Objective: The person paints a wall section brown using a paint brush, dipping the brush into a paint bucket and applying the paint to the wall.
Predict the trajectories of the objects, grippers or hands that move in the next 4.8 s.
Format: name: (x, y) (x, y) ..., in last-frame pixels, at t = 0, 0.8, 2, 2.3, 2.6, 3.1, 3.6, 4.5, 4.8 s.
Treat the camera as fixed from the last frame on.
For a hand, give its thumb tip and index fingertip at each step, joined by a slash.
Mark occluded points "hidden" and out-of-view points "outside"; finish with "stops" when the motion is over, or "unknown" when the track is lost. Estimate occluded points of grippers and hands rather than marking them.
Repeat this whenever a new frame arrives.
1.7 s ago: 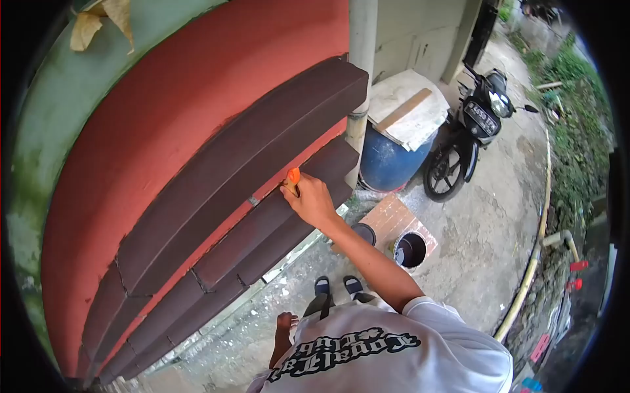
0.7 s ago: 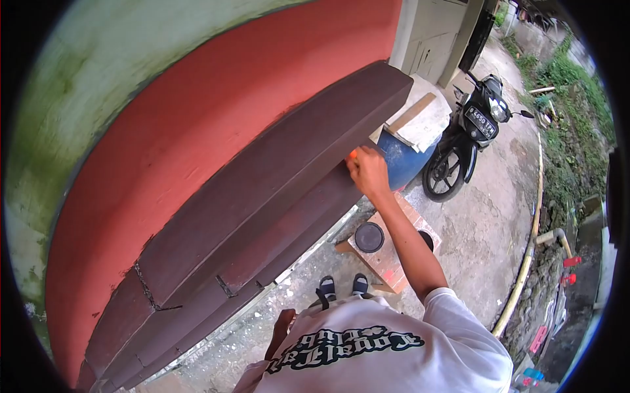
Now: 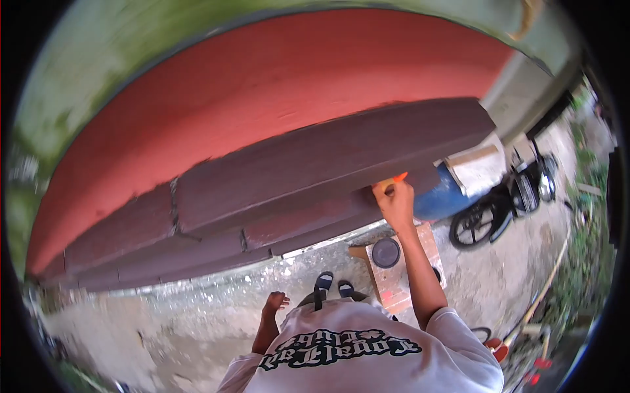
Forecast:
paint brush with orange handle: (384, 185) (264, 226) (251, 222) (261, 216) (259, 221) (271, 212) (283, 213) (248, 239) (286, 225)
left hand: (284, 294)/(287, 296) (310, 354)/(313, 353) (287, 366)/(292, 363) (292, 366)/(296, 364) (293, 368)/(297, 365) (300, 367)/(304, 364) (296, 352)/(299, 352) (290, 349)/(292, 349) (281, 345)/(283, 345)
right hand: (374, 182)/(380, 180) (256, 229)/(261, 224) (240, 223)/(247, 221) (251, 218)/(258, 214) (247, 226)/(253, 221) (259, 214)/(265, 208) (277, 218)/(280, 210) (243, 243)/(245, 235) (272, 231)/(277, 228)

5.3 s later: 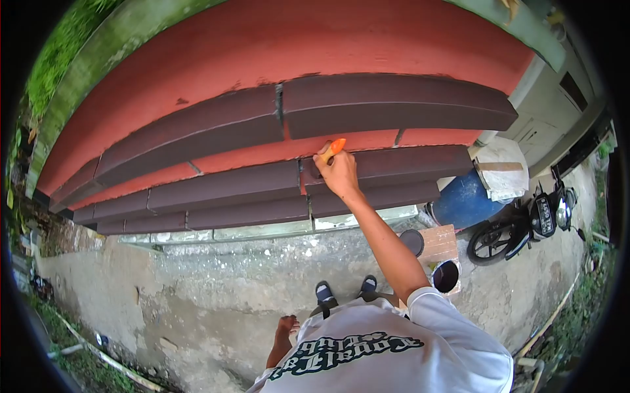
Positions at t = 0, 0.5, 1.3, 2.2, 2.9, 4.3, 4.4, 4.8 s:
paint brush with orange handle: (329, 153) (432, 144) (467, 142) (467, 143) (481, 160) (460, 161) (445, 160) (381, 166)
left hand: (296, 315)/(298, 318) (306, 297)/(308, 300) (323, 296)/(324, 298) (342, 295)/(339, 296) (333, 288)/(334, 291) (302, 293)/(304, 295) (299, 292)/(302, 294) (285, 296)/(288, 299)
right hand: (321, 155)/(325, 155) (431, 149)/(432, 148) (466, 144)/(468, 143) (463, 141)/(465, 139) (473, 154)/(480, 158) (456, 153)/(460, 154) (442, 152)/(446, 155) (374, 160)/(380, 160)

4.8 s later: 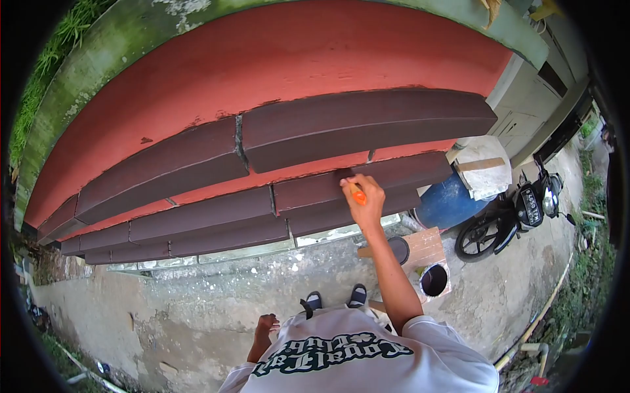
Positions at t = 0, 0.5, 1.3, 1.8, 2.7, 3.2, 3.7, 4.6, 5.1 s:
paint brush with orange handle: (353, 188) (377, 184) (318, 197) (350, 191) (403, 181) (442, 175) (468, 179) (424, 159) (429, 162)
left hand: (274, 316)/(277, 318) (266, 311)/(269, 313) (264, 320)/(267, 322) (271, 324)/(275, 325) (298, 310)/(300, 312) (317, 312)/(319, 314) (319, 305)/(321, 307) (319, 308)/(322, 310) (312, 309)/(314, 311)
right hand: (346, 182)/(352, 182) (373, 176)/(377, 179) (313, 190)/(320, 194) (343, 184)/(349, 187) (396, 176)/(402, 176) (437, 169)/(442, 172) (465, 172)/(468, 175) (418, 166)/(419, 162) (429, 166)/(432, 154)

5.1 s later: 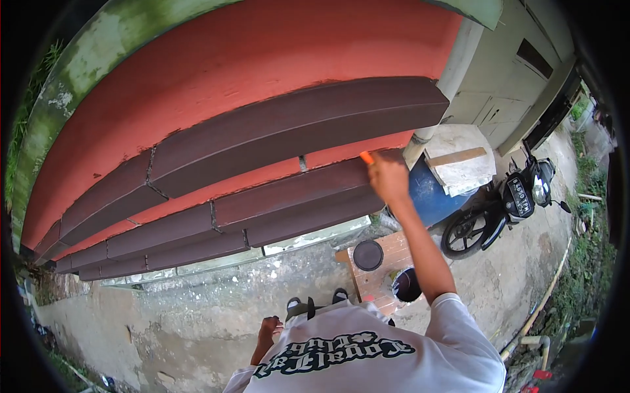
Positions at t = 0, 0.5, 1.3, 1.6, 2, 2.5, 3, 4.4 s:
paint brush with orange handle: (371, 163) (382, 157) (297, 195) (336, 186) (266, 209) (293, 195) (280, 202) (236, 191)
left hand: (278, 317)/(281, 320) (254, 315)/(259, 318) (241, 330)/(246, 332) (238, 328)/(243, 329) (237, 326)/(241, 327) (239, 332)/(244, 333) (237, 323)/(241, 324) (236, 330)/(241, 332)
right hand: (372, 168)/(374, 154) (372, 161)/(378, 152) (291, 195)/(298, 189) (324, 185)/(333, 183) (253, 211)/(261, 209) (281, 196)/(290, 193) (265, 204)/(274, 200) (227, 196)/(234, 193)

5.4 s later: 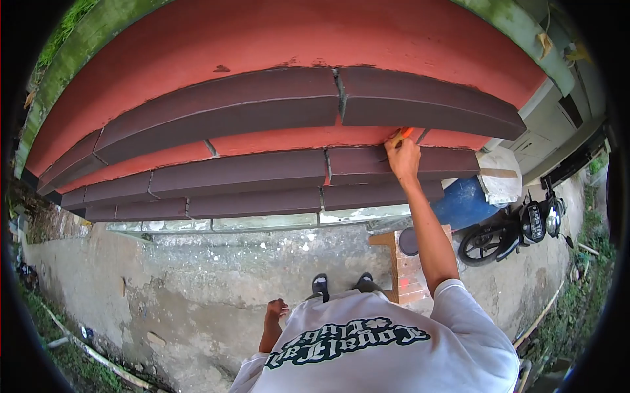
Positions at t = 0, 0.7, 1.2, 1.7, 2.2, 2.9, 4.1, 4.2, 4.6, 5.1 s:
paint brush with orange handle: (398, 140) (434, 143) (485, 148) (454, 146) (495, 151) (494, 149) (451, 146) (437, 146) (484, 154) (370, 150)
left hand: (282, 300)/(286, 302) (296, 293)/(298, 295) (321, 285)/(324, 286) (334, 293)/(334, 295) (338, 287)/(339, 289) (342, 292)/(344, 293) (330, 294)/(332, 296) (326, 294)/(328, 297) (316, 287)/(318, 290) (293, 291)/(296, 294)
right hand: (388, 140)/(391, 142) (425, 145)/(428, 143) (479, 149)/(482, 147) (455, 149)/(454, 144) (492, 155)/(493, 155) (489, 149)/(490, 149) (450, 147)/(450, 151) (432, 149)/(430, 151) (475, 153)/(477, 154) (363, 152)/(364, 150)

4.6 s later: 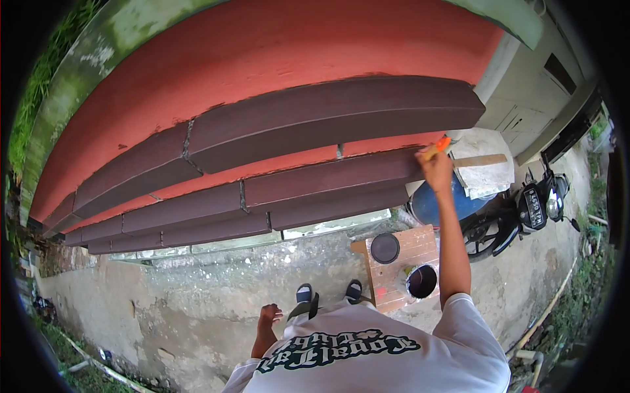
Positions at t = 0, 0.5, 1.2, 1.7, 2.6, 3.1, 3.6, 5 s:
paint brush with orange handle: (432, 151) (266, 181) (251, 180) (310, 161) (300, 162) (323, 157) (384, 147) (453, 153)
left hand: (276, 305)/(279, 307) (256, 309)/(260, 311) (245, 304)/(249, 306) (244, 312)/(249, 314) (245, 312)/(249, 314) (259, 319)/(263, 321) (277, 313)/(281, 315) (293, 313)/(297, 315)
right hand: (418, 153)/(423, 153) (258, 185)/(263, 181) (243, 183)/(248, 184) (303, 167)/(308, 167) (300, 170)/(304, 170) (311, 158)/(321, 156) (382, 155)/(383, 157) (443, 155)/(446, 155)

